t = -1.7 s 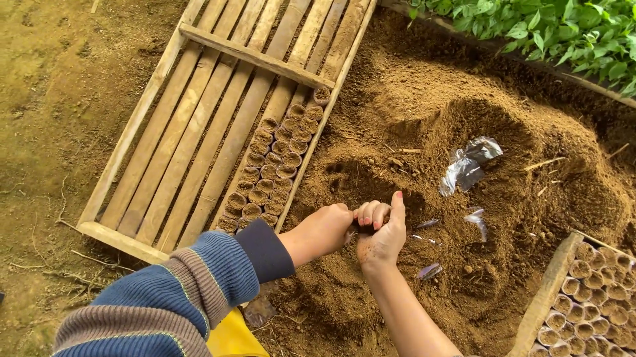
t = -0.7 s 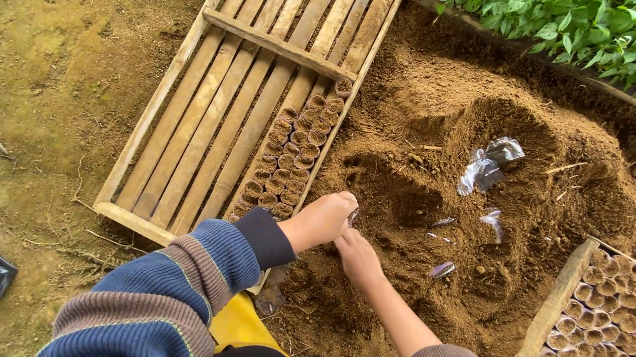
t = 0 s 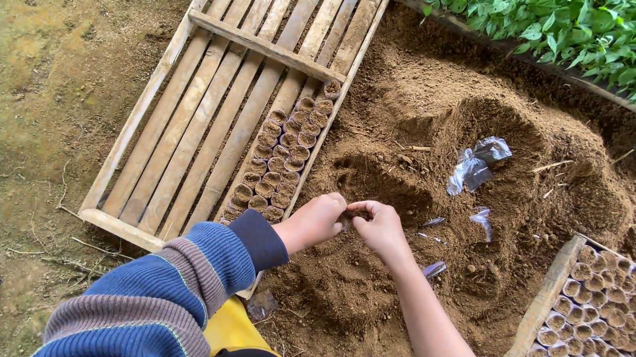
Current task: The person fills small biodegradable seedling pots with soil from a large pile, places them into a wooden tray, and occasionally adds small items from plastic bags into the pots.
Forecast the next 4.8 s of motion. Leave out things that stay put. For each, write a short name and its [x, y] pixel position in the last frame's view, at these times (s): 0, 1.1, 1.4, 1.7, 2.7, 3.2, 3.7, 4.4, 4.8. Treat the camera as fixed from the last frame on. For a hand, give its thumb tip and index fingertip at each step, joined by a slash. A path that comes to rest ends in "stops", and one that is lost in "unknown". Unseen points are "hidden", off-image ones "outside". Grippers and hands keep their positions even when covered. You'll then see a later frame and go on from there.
small soil-filled plastic seedling pot: [346, 217] [345, 214] [343, 209] [340, 211] [339, 212] [338, 213] [339, 209] [334, 210] [337, 214]
left hand: [337, 223]/[341, 214] [344, 224]/[358, 201] [351, 218]/[354, 198] [340, 219]/[349, 204] [343, 225]/[350, 204] [346, 228]/[352, 208] [341, 221]/[348, 201] [334, 219]/[342, 200] [340, 225]/[345, 208]
right hand: [356, 224]/[348, 209] [361, 218]/[351, 207] [356, 217]/[358, 200] [369, 204]/[365, 192] [362, 218]/[355, 206] [347, 217]/[357, 200] [354, 211]/[359, 198] [361, 221]/[357, 213] [349, 221]/[335, 208]

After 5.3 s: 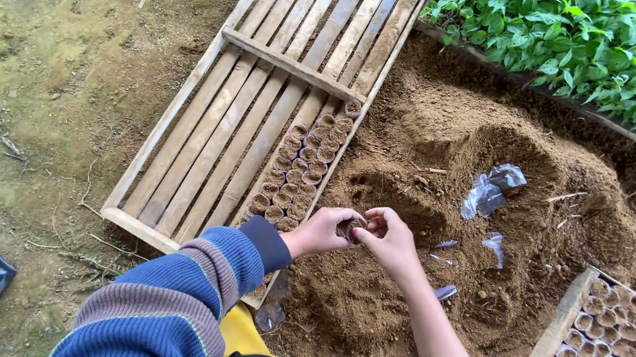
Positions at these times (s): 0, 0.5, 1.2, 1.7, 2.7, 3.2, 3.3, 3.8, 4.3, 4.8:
small soil-filled plastic seedling pot: [351, 230] [338, 216] [341, 223] [344, 225] stops
left hand: [360, 246]/[363, 223] [342, 226]/[347, 207] [348, 240]/[350, 217] [351, 243]/[352, 220] [354, 239]/[358, 216] [355, 245]/[360, 222] [354, 246]/[358, 221] [350, 240]/[351, 214] [354, 244]/[357, 220] [352, 244]/[356, 218]
right hand: [355, 233]/[366, 217] [362, 247]/[359, 235] [373, 232]/[375, 225] [364, 223]/[354, 215] [361, 235]/[350, 224] [357, 225]/[372, 207] [360, 222]/[374, 205] [354, 221]/[363, 214] [349, 222]/[369, 208] [344, 227]/[367, 204]

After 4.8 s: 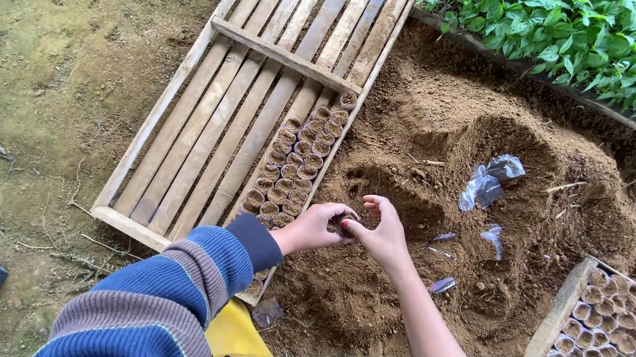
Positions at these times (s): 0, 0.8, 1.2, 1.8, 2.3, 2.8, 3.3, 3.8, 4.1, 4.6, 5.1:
small soil-filled plastic seedling pot: [344, 225] [321, 186] [300, 110] [332, 95] stops
clear plastic seedling sleeve: [442, 285] [442, 285] [442, 285] [442, 285] [442, 285] [442, 285] [442, 285] [442, 285] [446, 275] [448, 236] [442, 229]
left hand: [351, 240]/[354, 214] [331, 200]/[331, 176] [312, 119]/[309, 101] [337, 101]/[335, 92] [332, 95]/[337, 98] [323, 89]/[327, 88] [345, 189]/[336, 194] [436, 257]/[436, 251] [447, 269]/[439, 276] [445, 230]/[449, 228] [435, 213]/[440, 211]
right hand: [342, 223]/[365, 199] [352, 177]/[357, 188] [345, 189]/[351, 193] [345, 198]/[349, 198] [344, 199]/[348, 198] [343, 194]/[347, 193] [347, 195]/[345, 187] [471, 226]/[468, 230] [478, 251]/[469, 250] [454, 252]/[450, 244] [467, 240]/[463, 239]

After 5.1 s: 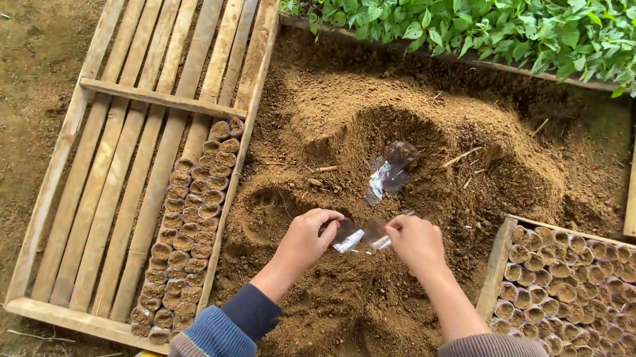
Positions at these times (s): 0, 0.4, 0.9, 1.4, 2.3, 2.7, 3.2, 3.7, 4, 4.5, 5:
clear plastic seedling sleeve: [347, 236] [350, 238] [358, 239] [357, 238] [362, 242] [360, 246] [353, 246] [361, 242] [361, 244] [358, 249] [333, 254]
clear purple-tinted plastic sleeve: [379, 235] [250, 184] stops
left hand: [334, 224]/[340, 219] [341, 226]/[349, 222] [345, 226]/[351, 220] [346, 230]/[351, 220] [354, 246]/[359, 216] [352, 249]/[358, 218] [338, 241]/[342, 211] [361, 251]/[346, 260] [355, 237]/[355, 238] [349, 249]/[351, 246] [321, 253]/[331, 252]
right hand: [386, 236]/[386, 235] [354, 233]/[350, 224] [353, 221]/[364, 241] [356, 223]/[366, 242] [363, 227]/[365, 246] [362, 234]/[366, 250] [363, 243]/[360, 236] [366, 244]/[369, 244] [355, 259]/[364, 257] [363, 248]/[369, 254] [336, 256]/[342, 258]

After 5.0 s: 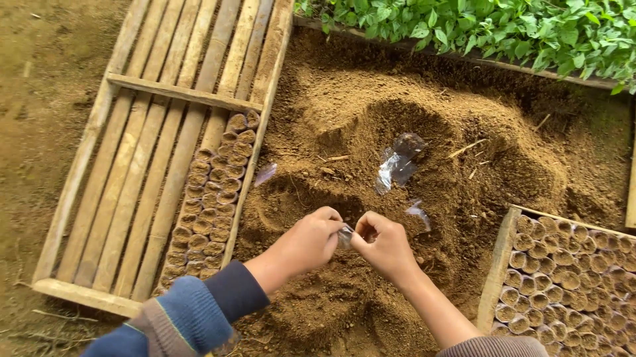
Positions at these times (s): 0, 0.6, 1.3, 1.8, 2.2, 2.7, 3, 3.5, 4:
clear plastic seedling sleeve: [345, 236] [244, 237] [237, 200] [239, 199] [243, 196] [235, 201] [234, 206] [237, 211] [234, 214]
left hand: [334, 235]/[343, 235] [240, 239]/[248, 227] [232, 197]/[242, 190] [236, 195]/[244, 190] [237, 194]/[245, 188] [229, 198]/[239, 193] [227, 203]/[237, 198] [229, 207]/[239, 203] [225, 210]/[238, 204]
right hand: [348, 239]/[353, 241] [299, 239]/[293, 229] [277, 218]/[272, 206] [287, 233]/[289, 228] [300, 200]/[299, 189] [296, 228]/[297, 212] [290, 222]/[289, 214] [275, 218]/[273, 212] [292, 188]/[290, 186]

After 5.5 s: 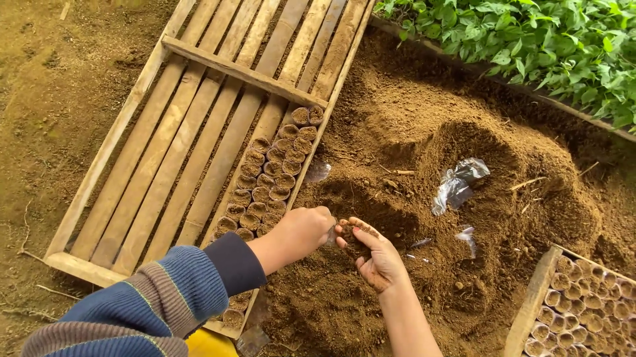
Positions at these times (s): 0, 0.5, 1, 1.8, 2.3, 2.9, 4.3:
left hand: [323, 230]/[323, 229] [319, 227]/[323, 229] [315, 233]/[320, 236] [313, 238]/[319, 236] [316, 241]/[319, 238] [322, 245]/[332, 235] [327, 252]/[349, 218]
right hand: [359, 240]/[356, 231] [374, 245]/[366, 228] [343, 259]/[344, 244] [325, 246]/[329, 231] [328, 252]/[326, 233] [331, 265]/[330, 255] [349, 241]/[349, 228]

